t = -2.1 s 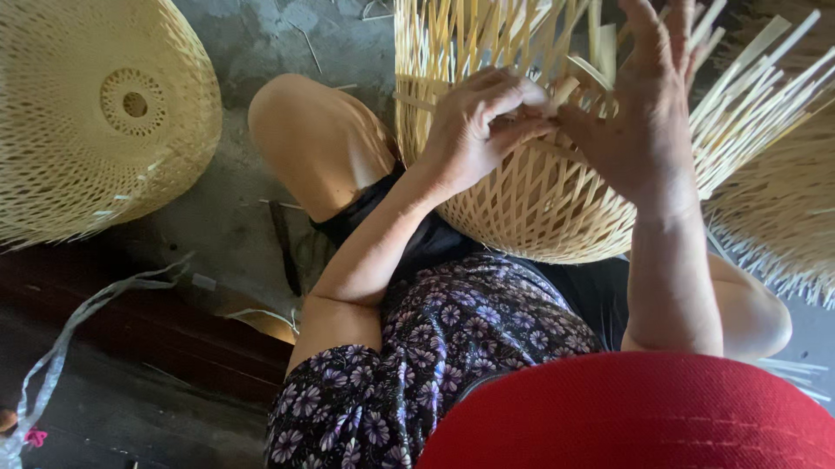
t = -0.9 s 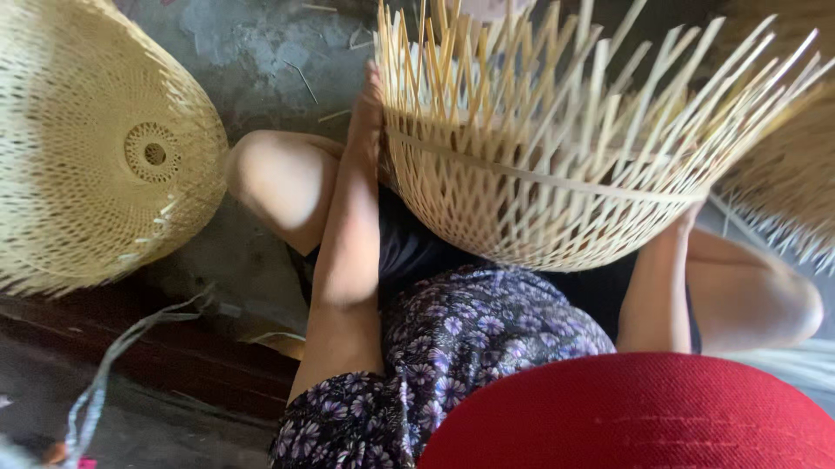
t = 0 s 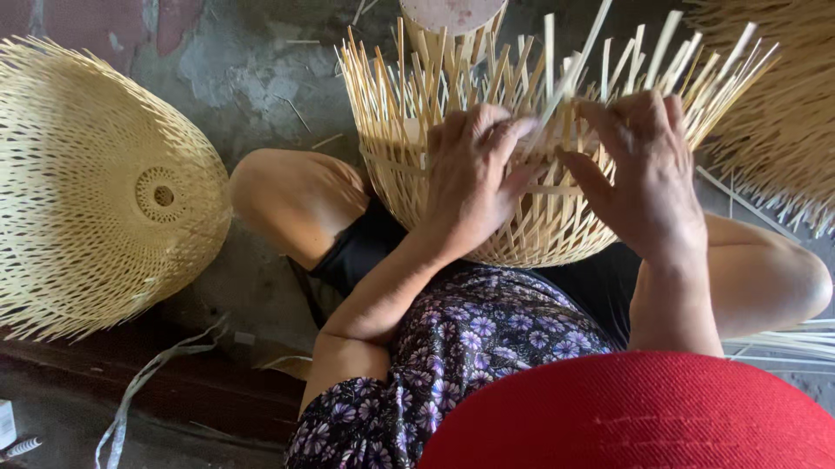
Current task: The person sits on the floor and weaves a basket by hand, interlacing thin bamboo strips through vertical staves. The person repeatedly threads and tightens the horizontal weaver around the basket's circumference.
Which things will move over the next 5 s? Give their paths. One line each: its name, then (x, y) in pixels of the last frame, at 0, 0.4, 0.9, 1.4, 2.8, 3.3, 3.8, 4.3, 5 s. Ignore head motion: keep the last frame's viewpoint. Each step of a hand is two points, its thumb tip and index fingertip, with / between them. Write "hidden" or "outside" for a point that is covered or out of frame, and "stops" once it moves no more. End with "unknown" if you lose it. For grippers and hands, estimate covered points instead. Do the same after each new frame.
left hand: (545, 165)/(530, 121) (543, 172)/(527, 157) (532, 164)/(519, 141) (517, 162)/(515, 161) (507, 158)/(486, 131) (337, 88)/(338, 83) (345, 82)/(369, 81) (342, 92)/(326, 76) (554, 166)/(546, 146)
right hand: (561, 162)/(583, 106) (550, 156)/(565, 126) (526, 156)/(547, 138) (516, 154)/(536, 125) (505, 156)/(516, 111) (734, 156)/(759, 103) (705, 125)/(671, 97) (696, 118)/(688, 118) (562, 157)/(579, 111)

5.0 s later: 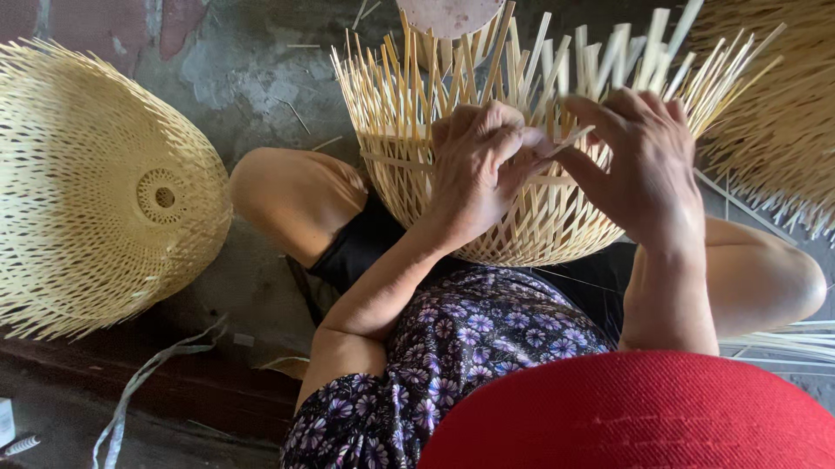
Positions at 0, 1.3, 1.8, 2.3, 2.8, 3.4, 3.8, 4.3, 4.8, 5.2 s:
unfinished woven bamboo basket: (522, 150) (516, 149) (506, 148) (503, 150) (503, 149) (504, 151) (504, 150) (507, 151) (516, 153) (520, 153)
left hand: (546, 166)/(538, 146) (491, 150)/(481, 127) (480, 152)/(469, 132) (484, 150)/(475, 125) (509, 143)/(502, 121) (505, 155)/(490, 145) (492, 149)/(484, 122) (464, 177)/(427, 131) (466, 180)/(415, 113) (470, 183)/(417, 111)
right hand: (554, 157)/(570, 112) (526, 163)/(553, 122) (522, 163)/(560, 121) (487, 181)/(516, 134) (509, 164)/(515, 120) (516, 142)/(542, 129) (498, 158)/(522, 114) (586, 199)/(651, 147) (620, 185)/(682, 140) (632, 203)/(737, 131)

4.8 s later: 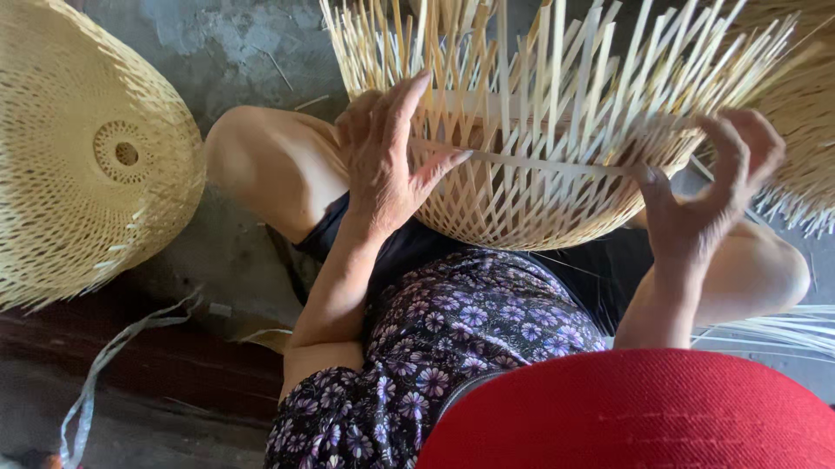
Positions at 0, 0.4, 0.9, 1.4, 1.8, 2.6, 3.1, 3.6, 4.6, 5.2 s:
left hand: (469, 157)/(419, 80) (474, 161)/(420, 78) (466, 165)/(409, 81) (466, 162)/(408, 73) (396, 116)/(347, 58) (359, 58)/(389, 61) (364, 80)/(354, 55) (584, 149)/(577, 135) (550, 133)/(551, 105) (536, 121)/(533, 102)
right hand: (629, 169)/(699, 123) (639, 188)/(755, 115) (635, 184)/(760, 120) (665, 166)/(757, 105) (679, 167)/(768, 107) (718, 146)/(773, 98) (712, 139)/(770, 104) (594, 151)/(618, 125) (578, 138)/(596, 125) (552, 127)/(572, 117)

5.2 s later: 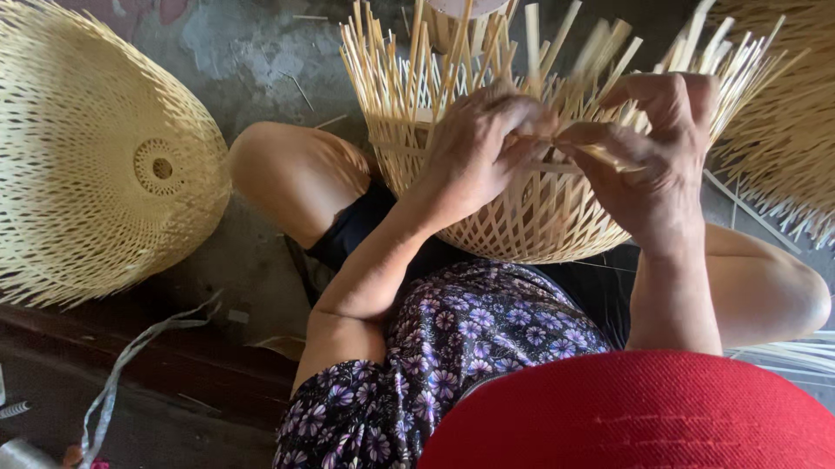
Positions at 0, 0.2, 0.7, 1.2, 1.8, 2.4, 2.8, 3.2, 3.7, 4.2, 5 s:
unfinished woven bamboo basket: (535, 143) (537, 145) (531, 143) (521, 138) (518, 141) (518, 145) (519, 145) (516, 146) (522, 134) (527, 132) (535, 130)
left hand: (540, 138)/(539, 121) (535, 156)/(530, 154) (526, 140)/(522, 124) (512, 140)/(506, 124) (510, 123)/(504, 90) (508, 139)/(503, 135) (497, 143)/(495, 119) (472, 142)/(461, 133) (477, 221)/(472, 166) (491, 227)/(486, 166) (493, 215)/(483, 151)
right hand: (555, 142)/(574, 134) (536, 149)/(557, 120) (545, 152)/(571, 121) (537, 136)/(536, 119) (542, 132)/(541, 117) (534, 128)/(543, 113) (511, 149)/(520, 94) (645, 140)/(700, 115) (514, 216)/(518, 220) (524, 215)/(528, 216) (525, 215)/(525, 214)

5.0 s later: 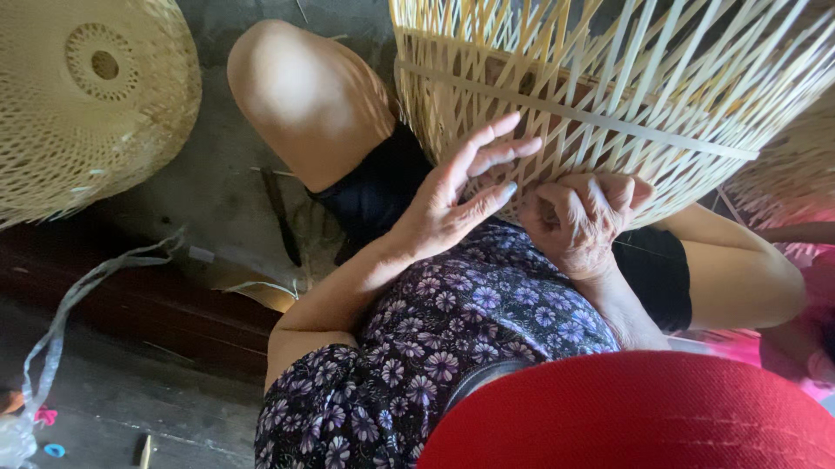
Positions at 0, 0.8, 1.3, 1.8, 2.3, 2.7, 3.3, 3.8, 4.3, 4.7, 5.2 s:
unfinished woven bamboo basket: (581, 99) (566, 108) (564, 114) (574, 110) (580, 119) (581, 116) (576, 114) (567, 113) stops
left hand: (512, 192)/(512, 115) outside (368, 7)/outside (445, 58)/(436, 33) (586, 154)/(590, 145) (582, 142)/(598, 76) (583, 126)/(596, 87) (580, 100)/(583, 51) (580, 117)/(584, 95) (574, 119)/(585, 95) (576, 122)/(589, 90)
right hand: (536, 192)/(540, 191) (793, 142)/(785, 103) (728, 113)/(703, 88) (809, 136)/(793, 140) (598, 145)/(630, 102) (609, 135)/(641, 106) (594, 136)/(619, 114) (594, 136)/(615, 114) (596, 135)/(624, 110) (598, 127)/(616, 95) (597, 125)/(622, 103)

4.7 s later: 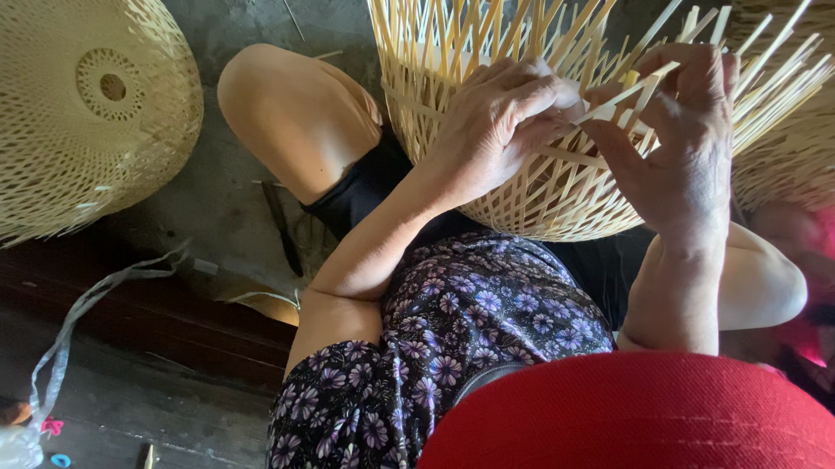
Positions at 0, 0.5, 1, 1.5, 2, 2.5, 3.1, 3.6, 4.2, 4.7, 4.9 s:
unfinished woven bamboo basket: (555, 117) (554, 118) (553, 118) (557, 119) (565, 120) (558, 122) (560, 122) (556, 123) (571, 116) stops
left hand: (564, 126)/(574, 102) (566, 129)/(578, 98) (554, 122)/(561, 108) (562, 127)/(586, 70) (566, 137)/(561, 123) (565, 142)/(563, 129) (571, 111)/(590, 71) (577, 93)/(570, 72) (503, 222)/(501, 147) (518, 227)/(511, 145) (519, 230)/(515, 148)
right hand: (588, 134)/(604, 102) (587, 132)/(611, 110) (597, 128)/(609, 105) (598, 133)/(617, 116) (601, 124)/(619, 112) (565, 146)/(593, 96) (648, 152)/(729, 115) (551, 218)/(586, 190) (526, 212)/(536, 213) (533, 208)/(540, 215) (533, 210)/(541, 215)

